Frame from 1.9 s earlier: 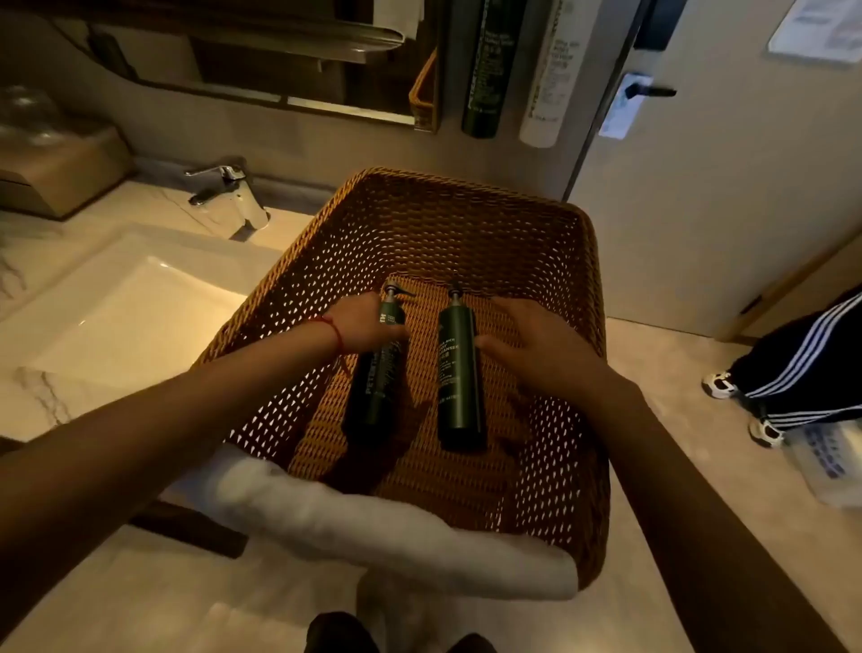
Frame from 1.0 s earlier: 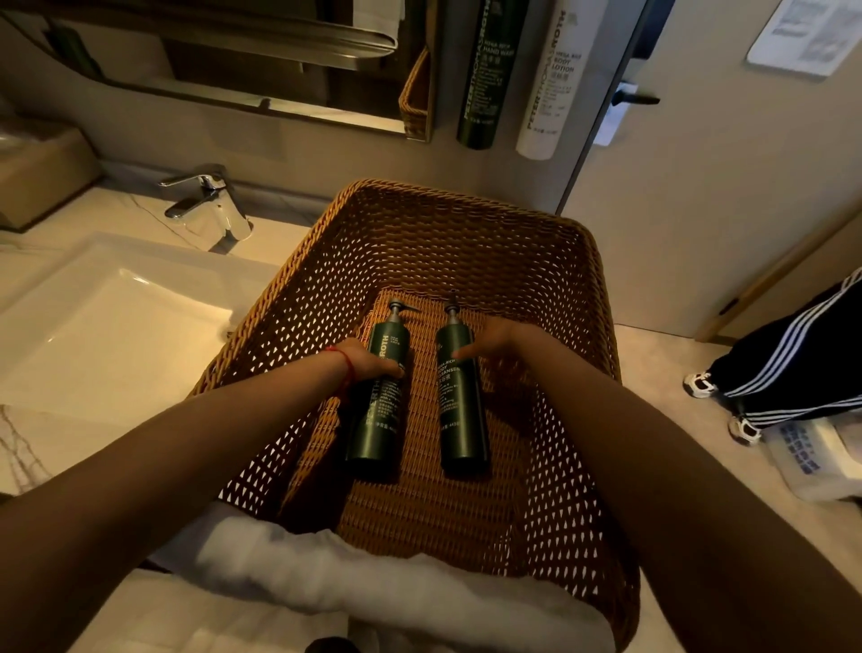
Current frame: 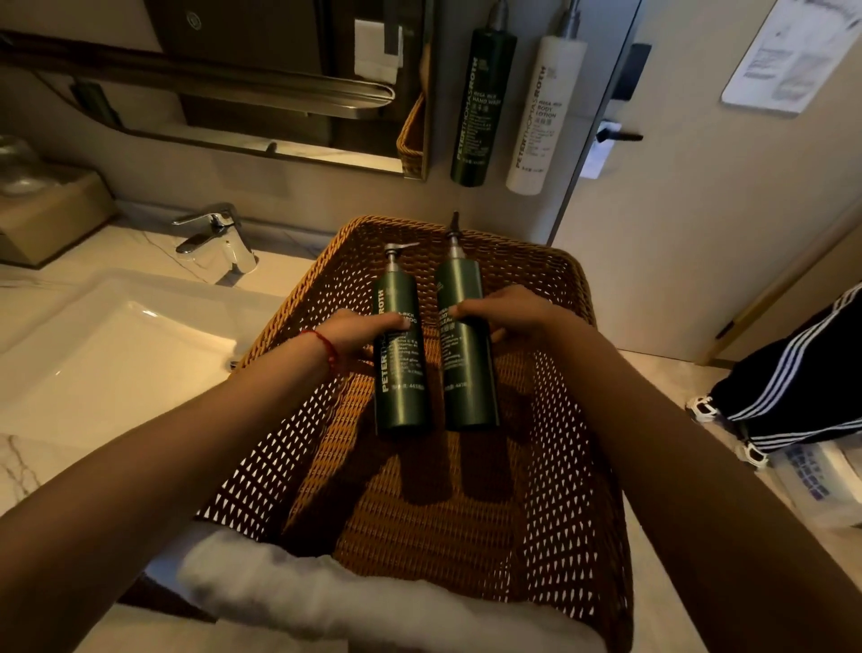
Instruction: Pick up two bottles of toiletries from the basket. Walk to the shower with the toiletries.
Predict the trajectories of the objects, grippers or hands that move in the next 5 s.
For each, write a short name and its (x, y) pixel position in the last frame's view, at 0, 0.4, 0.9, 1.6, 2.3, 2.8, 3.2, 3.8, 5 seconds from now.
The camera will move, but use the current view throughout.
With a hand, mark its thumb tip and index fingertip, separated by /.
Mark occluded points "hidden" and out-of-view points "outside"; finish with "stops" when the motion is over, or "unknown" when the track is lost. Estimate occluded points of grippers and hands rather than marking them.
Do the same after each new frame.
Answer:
green shampoo pump bottle: (400, 347) (377, 346) (227, 532) hidden hidden hidden hidden hidden hidden
green body cleanser pump bottle: (466, 341) (483, 346) (484, 475) hidden hidden hidden hidden hidden hidden
left hand: (408, 325)/(390, 327) (385, 310)/(373, 309) (202, 565)/(215, 428) unknown
right hand: (450, 312)/(468, 310) (472, 306)/(474, 307) (448, 390)/(417, 378) unknown

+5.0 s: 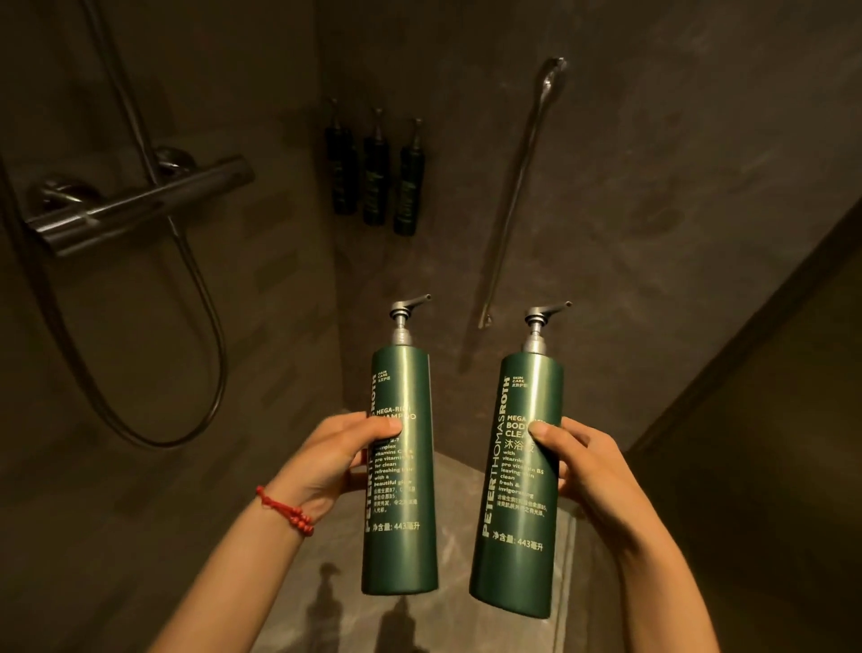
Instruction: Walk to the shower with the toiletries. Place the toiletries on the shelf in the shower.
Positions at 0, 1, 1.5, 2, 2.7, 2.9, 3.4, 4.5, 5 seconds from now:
green shampoo pump bottle: (400, 464) (113, 367) outside outside outside outside outside outside outside
green body cleanser pump bottle: (520, 479) (218, 295) outside outside outside outside outside outside outside
left hand: (403, 431)/(409, 439) (97, 330)/(81, 338) outside outside outside outside outside outside outside
right hand: (528, 429)/(514, 435) (189, 259)/(174, 266) outside outside outside outside outside outside outside

